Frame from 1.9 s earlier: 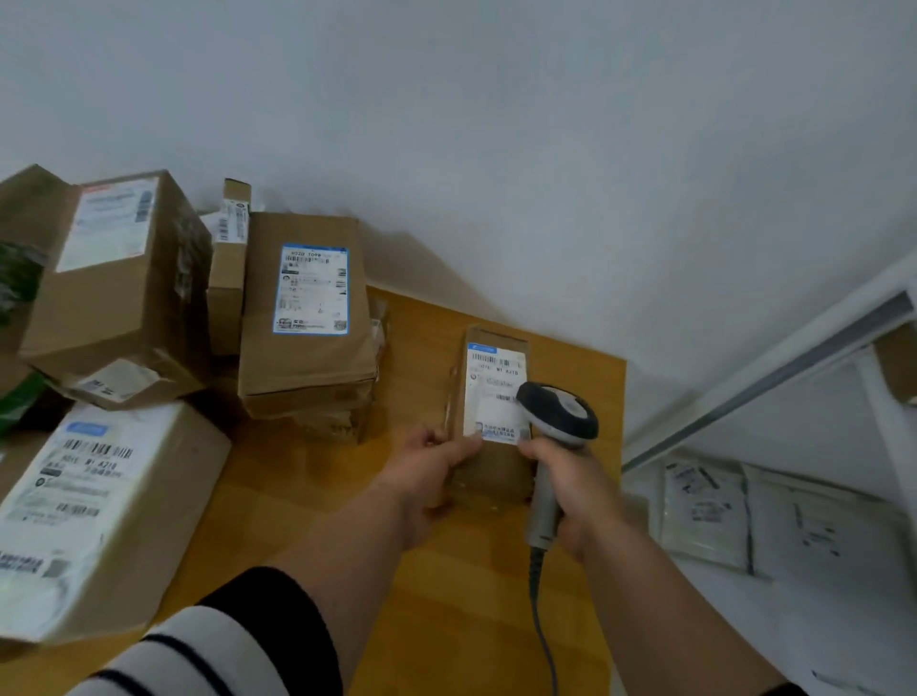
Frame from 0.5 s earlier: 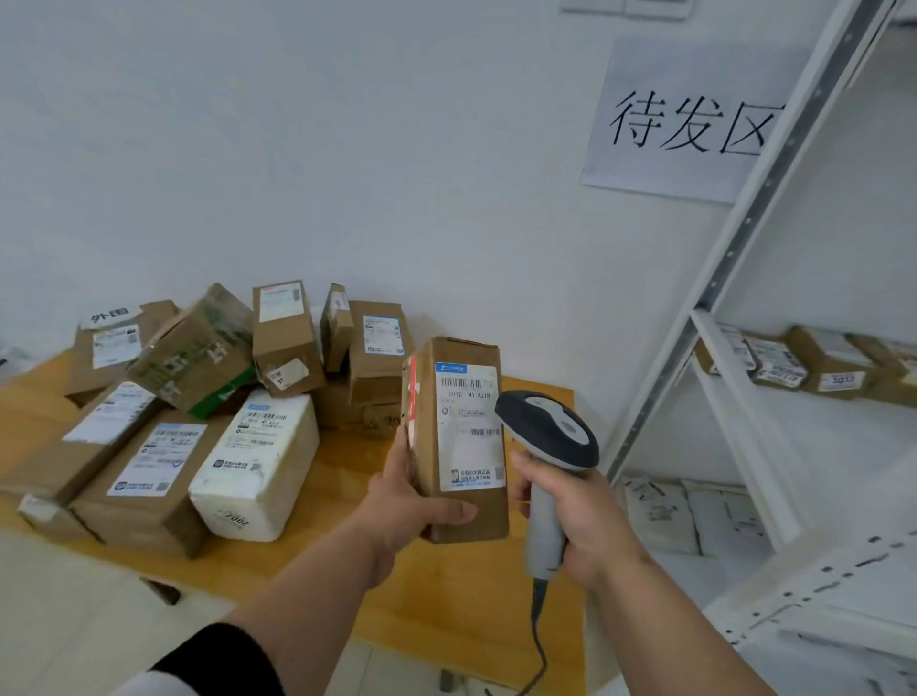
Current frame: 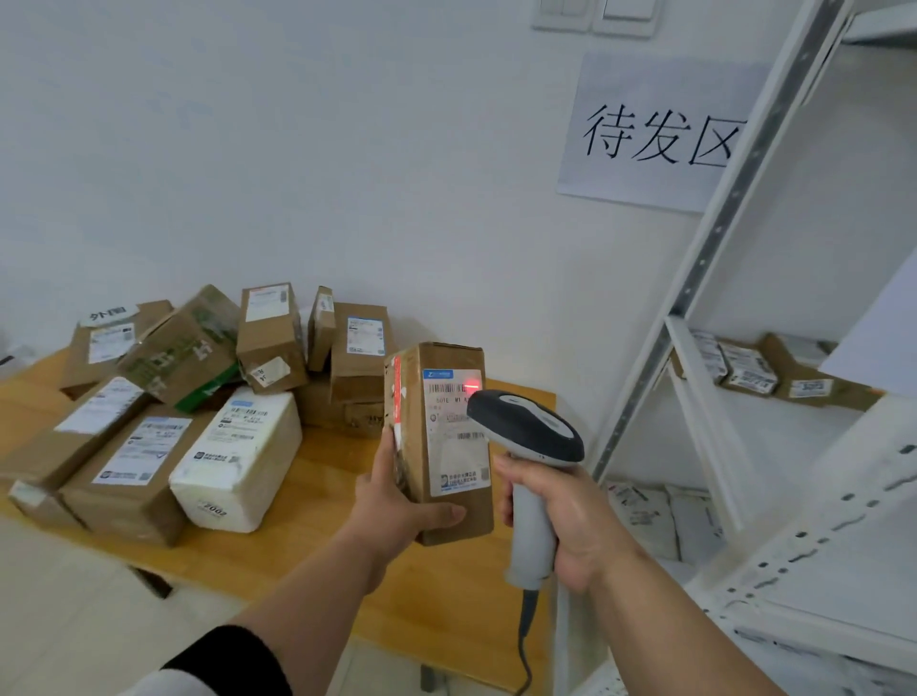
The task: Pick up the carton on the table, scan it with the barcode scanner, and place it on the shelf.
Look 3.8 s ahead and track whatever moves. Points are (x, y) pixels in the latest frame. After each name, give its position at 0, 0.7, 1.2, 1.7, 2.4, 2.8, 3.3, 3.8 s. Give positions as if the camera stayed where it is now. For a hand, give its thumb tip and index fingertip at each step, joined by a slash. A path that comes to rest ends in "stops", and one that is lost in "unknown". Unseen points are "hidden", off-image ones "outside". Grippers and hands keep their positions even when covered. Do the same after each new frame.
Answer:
gray and black barcode scanner: (529, 459) (536, 458) (541, 469) (565, 521) (552, 608) (558, 658) outside outside
small carton with blue-marked label and red tape: (441, 441) (451, 445) (460, 455) (451, 471) (414, 525) (407, 585) (529, 647) outside
left hand: (469, 519)/(401, 417) (472, 522)/(401, 422) (476, 533)/(406, 430) (483, 549)/(404, 439) (447, 607)/(377, 468) (450, 663)/(377, 492) outside/(460, 519) outside
right hand: (488, 463)/(489, 468) (497, 464)/(497, 465) (502, 473)/(502, 480) (524, 536)/(530, 535) (496, 618)/(504, 614) (497, 667)/(507, 657) outside outside

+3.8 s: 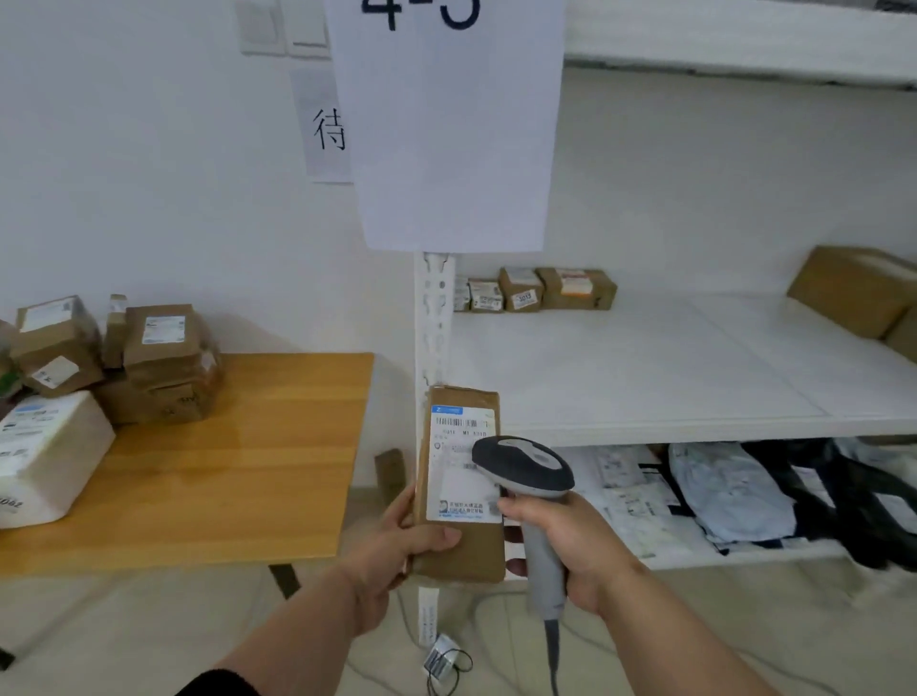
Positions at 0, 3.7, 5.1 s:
gray and black barcode scanner: (529, 491) (497, 382) (136, 359)
small carton with blue-marked label and red tape: (461, 482) (465, 314) (465, 314)
left hand: (470, 548)/(438, 478) (455, 418)/(447, 409) (33, 412)/(36, 415)
right hand: (492, 507)/(492, 496) (476, 391)/(473, 393) (103, 367)/(116, 374)

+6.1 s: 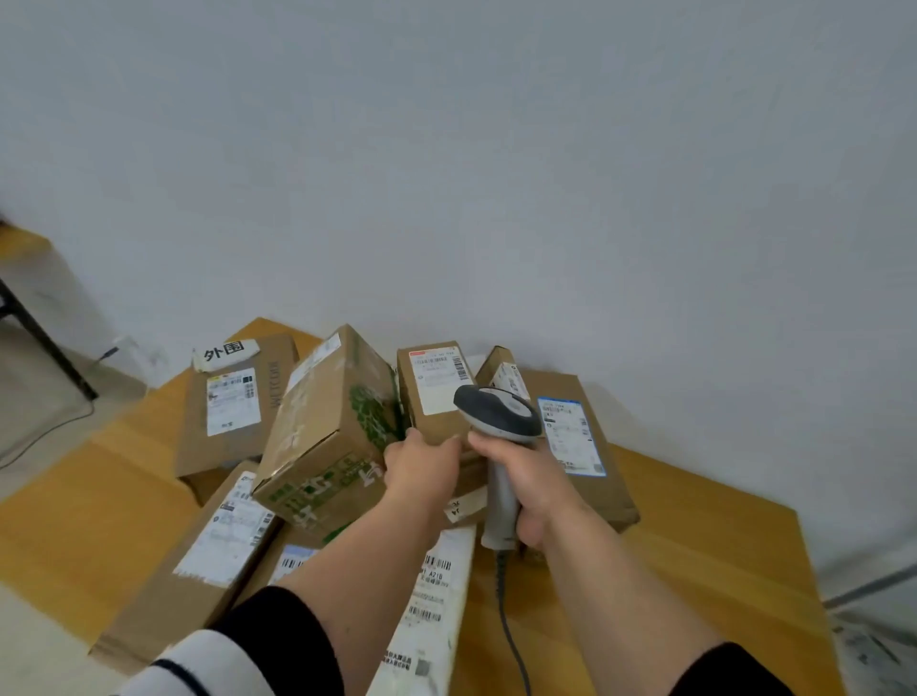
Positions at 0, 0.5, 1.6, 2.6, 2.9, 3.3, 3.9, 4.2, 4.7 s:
gray and black barcode scanner: (500, 438) (644, 475) outside outside outside outside outside outside outside
tall carton with red-marked label: (441, 416) (514, 383) (664, 601) (655, 599) (657, 597) (630, 545) (646, 603) (654, 606) (692, 620)
left hand: (461, 429)/(442, 429) (498, 433)/(470, 423) outside/(635, 603) outside/(652, 621) outside/(665, 644) outside/(568, 534) outside/(604, 570) outside/(612, 572) outside/(675, 637)
right hand: (462, 436)/(462, 435) (600, 464)/(581, 434) outside outside outside outside outside outside outside

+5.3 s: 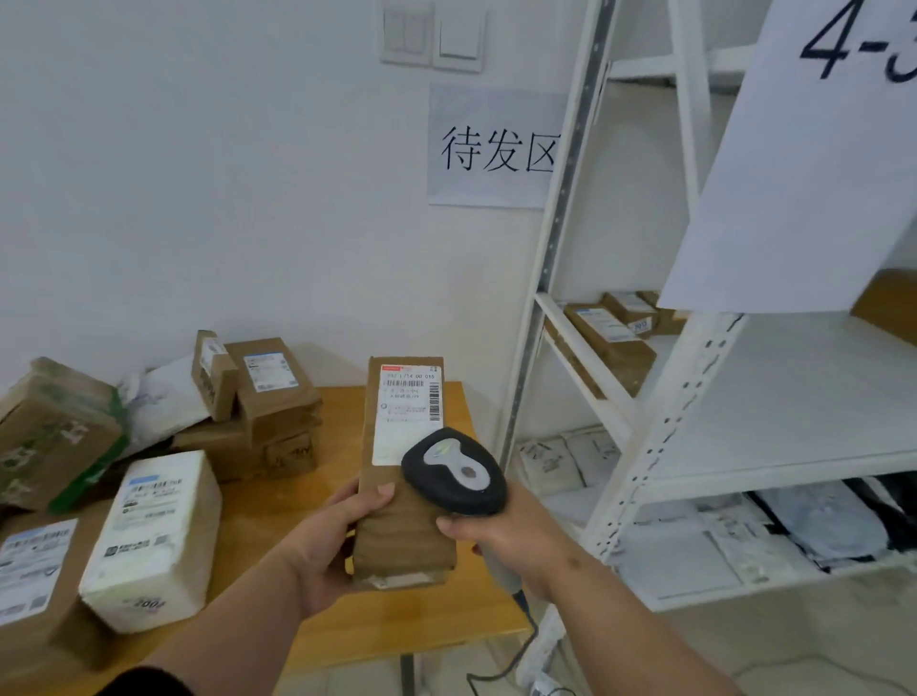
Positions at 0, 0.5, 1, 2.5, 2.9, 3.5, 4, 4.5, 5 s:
gray and black barcode scanner: (463, 485) (735, 571) outside (760, 433) (779, 437) (842, 420) (775, 374) (707, 345) (705, 346)
tall carton with red-marked label: (404, 468) (589, 551) (756, 532) (644, 435) (662, 446) (718, 429) (675, 390) (629, 358) (630, 356)
left hand: (402, 490)/(394, 478) (659, 593)/(619, 599) (894, 569)/(829, 577) (728, 473)/(689, 468) (763, 484)/(732, 482) (791, 452)/(782, 451) (739, 411)/(714, 389) (709, 384)/(672, 361) (723, 382)/(673, 356)
right hand: (435, 519)/(440, 483) (716, 619)/(694, 577) outside/(902, 569) (746, 450)/(734, 437) (772, 463)/(759, 449) (825, 436)/(812, 426) (753, 389)/(753, 382) (698, 361)/(698, 353) (693, 356)/(694, 352)

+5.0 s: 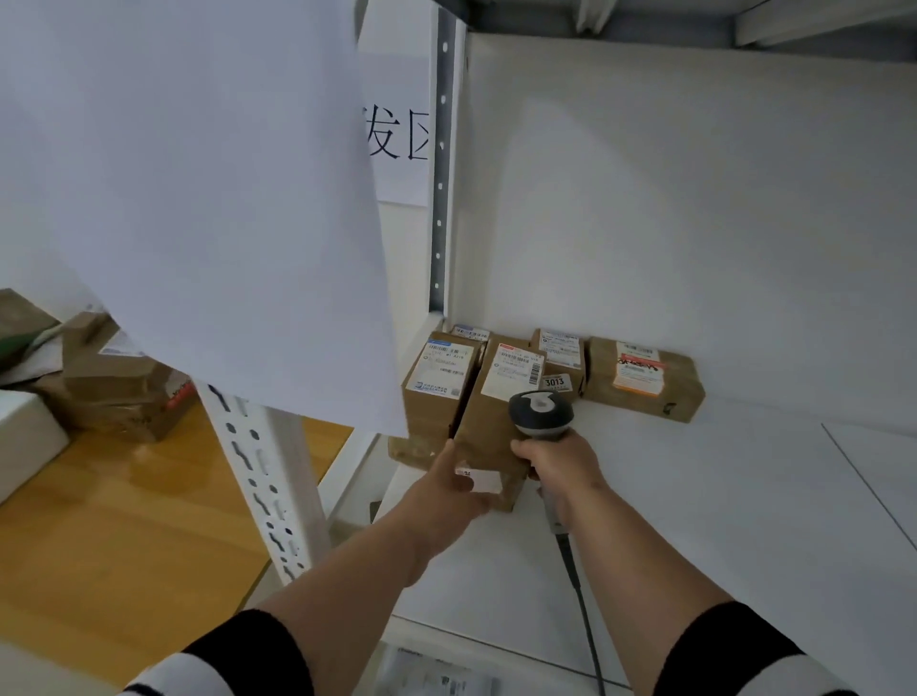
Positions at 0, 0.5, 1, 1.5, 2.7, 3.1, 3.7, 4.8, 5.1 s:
gray and black barcode scanner: (543, 433) (411, 571) outside outside outside outside (7, 326) (128, 495) (122, 495)
tall carton with red-marked label: (497, 419) (515, 413) stops
long taped carton with green print: (16, 337) (16, 337) (16, 337) (16, 337) (40, 383) (38, 328) (150, 292) (208, 571) (214, 582)
left hand: (494, 497)/(463, 434) (283, 645)/(305, 615) outside outside outside outside outside (36, 508)/(73, 492) (72, 503)/(129, 433)
right hand: (510, 444)/(527, 438) (373, 565)/(381, 579) outside outside outside outside outside (86, 507)/(120, 505) (84, 508)/(110, 507)

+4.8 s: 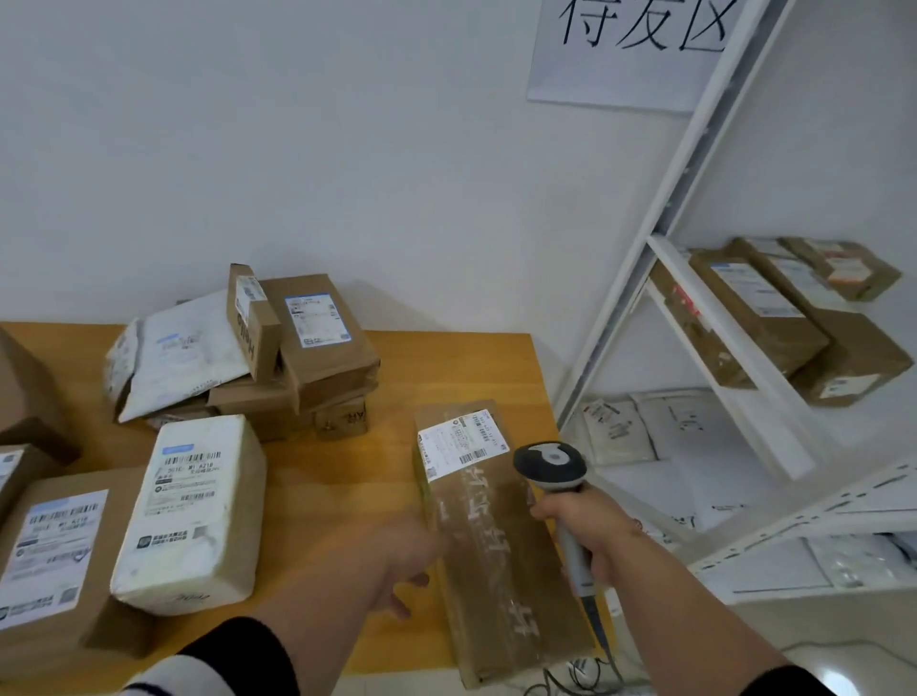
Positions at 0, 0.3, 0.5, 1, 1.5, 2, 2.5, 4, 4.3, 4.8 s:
gray and black barcode scanner: (557, 488) (544, 490) (533, 493) (599, 482) (592, 507) (517, 449) (523, 448) (542, 462) (496, 459) (458, 481)
long taped carton with green print: (497, 538) (495, 531) (493, 531) (480, 490) (471, 496) (468, 500) (467, 501) (449, 474) (462, 484) (465, 484)
left hand: (465, 531)/(433, 505) (452, 516)/(441, 429) (470, 545)/(431, 446) (468, 518)/(402, 456) (477, 515)/(403, 452) (456, 533)/(397, 470) (463, 538)/(406, 473) (380, 472)/(318, 452) (374, 511)/(337, 508) (373, 514)/(348, 506)
right hand: (524, 513)/(537, 500) (517, 515)/(528, 506) (511, 517)/(522, 504) (580, 503)/(595, 500) (576, 534)/(579, 534) (495, 454)/(497, 467) (504, 462)/(515, 484) (510, 460)/(517, 452) (468, 457)/(472, 473) (433, 491)/(440, 508)

